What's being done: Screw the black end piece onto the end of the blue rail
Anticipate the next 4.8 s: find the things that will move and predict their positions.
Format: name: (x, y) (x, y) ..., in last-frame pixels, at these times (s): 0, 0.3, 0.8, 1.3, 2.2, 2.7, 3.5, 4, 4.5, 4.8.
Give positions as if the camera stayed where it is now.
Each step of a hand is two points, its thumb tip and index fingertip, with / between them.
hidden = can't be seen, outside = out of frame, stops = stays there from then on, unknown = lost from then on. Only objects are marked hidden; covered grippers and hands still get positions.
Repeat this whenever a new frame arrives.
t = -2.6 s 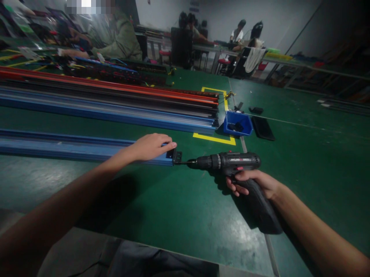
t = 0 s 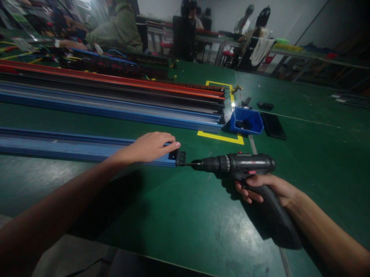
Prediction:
left hand: (180, 145)/(172, 149) (180, 145)/(172, 150) (181, 145)/(172, 150) (180, 145)/(172, 150) (180, 145)/(173, 149) (178, 143)/(172, 150) (205, 160)/(204, 161) (205, 166)/(205, 167) (176, 127)/(179, 122) (173, 122)/(172, 123)
right hand: (248, 182)/(240, 188) (247, 183)/(241, 189) (247, 182)/(242, 188) (247, 182)/(240, 188) (248, 182)/(237, 187) (255, 181)/(245, 185) (333, 192)/(309, 181) (321, 196)/(296, 186) (268, 171)/(249, 166) (248, 166)/(237, 165)

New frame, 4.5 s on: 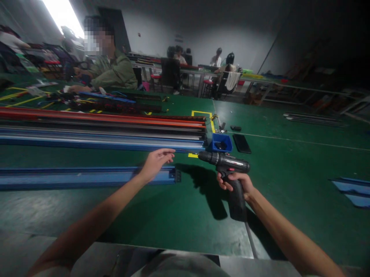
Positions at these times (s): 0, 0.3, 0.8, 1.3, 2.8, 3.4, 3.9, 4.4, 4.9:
left hand: (174, 156)/(174, 152) (171, 154)/(170, 153) (174, 156)/(172, 155) (174, 157)/(173, 156) (174, 167)/(178, 168) stops
right hand: (229, 178)/(220, 177) (220, 176)/(214, 177) (218, 178)/(212, 179) (218, 180)/(210, 180) (225, 178)/(218, 179) stops

